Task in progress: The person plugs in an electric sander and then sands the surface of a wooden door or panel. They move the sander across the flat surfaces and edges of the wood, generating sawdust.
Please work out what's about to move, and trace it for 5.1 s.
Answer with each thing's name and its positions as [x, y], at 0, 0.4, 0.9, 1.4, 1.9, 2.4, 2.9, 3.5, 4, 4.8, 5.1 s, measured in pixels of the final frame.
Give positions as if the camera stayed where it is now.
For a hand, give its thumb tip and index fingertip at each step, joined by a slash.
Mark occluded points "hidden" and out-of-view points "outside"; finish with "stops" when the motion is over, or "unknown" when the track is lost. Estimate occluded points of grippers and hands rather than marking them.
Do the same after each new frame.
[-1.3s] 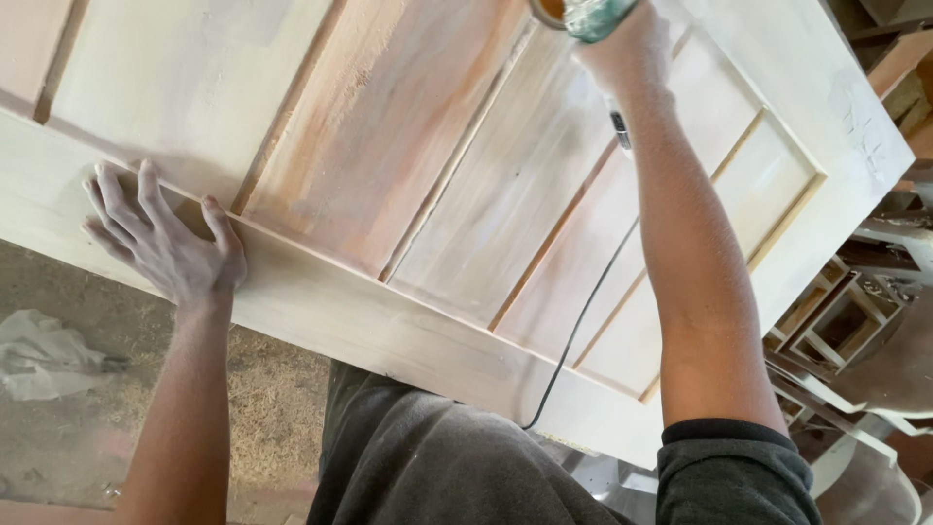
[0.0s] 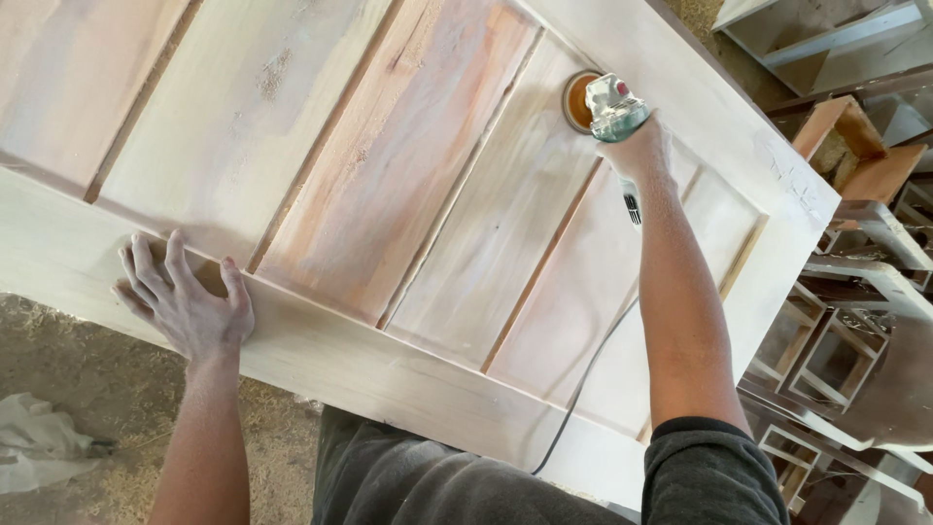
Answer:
green and silver corded disc sander: [615, 117] [559, 68] [630, 129] [571, 197] [590, 124] [526, 183] [563, 107] [580, 85] [619, 119] [535, 203] [590, 146]
left hand: [230, 264]/[173, 235] [233, 263]/[175, 234] [225, 267]/[178, 243] [226, 265]/[176, 238] [225, 263]/[179, 237] [245, 254]/[181, 220] [307, 142]/[230, 100] [304, 143]/[229, 92] [303, 149]/[225, 102] stops
right hand: [598, 148]/[638, 120] [547, 104]/[576, 66] [609, 158]/[639, 128] [564, 229]/[597, 192] [581, 151]/[612, 121] [522, 218]/[555, 175] [550, 135]/[584, 105] [565, 114]/[595, 84] [600, 150]/[630, 123] [535, 226]/[563, 197] [575, 180]/[606, 151]

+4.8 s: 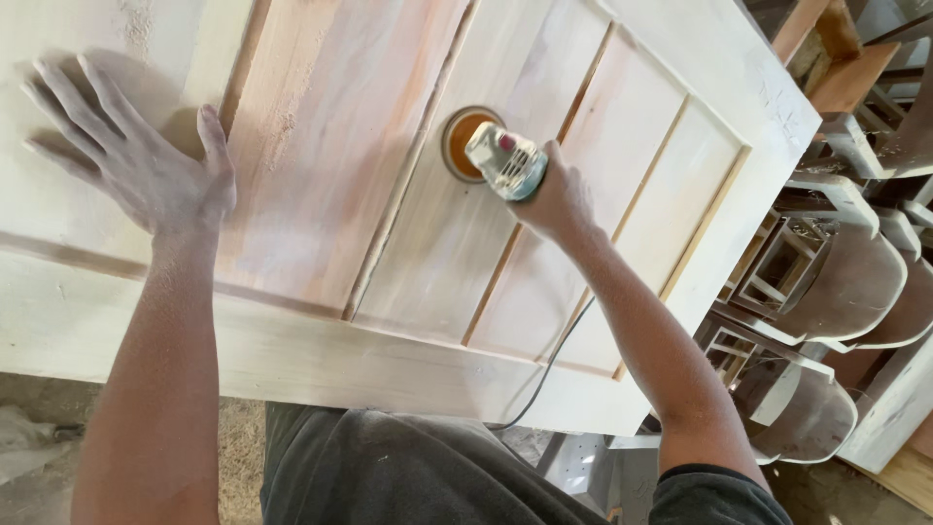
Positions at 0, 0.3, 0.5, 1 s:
green and silver corded disc sander: [507, 163] [568, 88] [584, 61] [522, 129]
right hand: [509, 192]/[539, 154] [552, 131]/[586, 94] [564, 103]/[602, 63] [518, 163]/[552, 124]

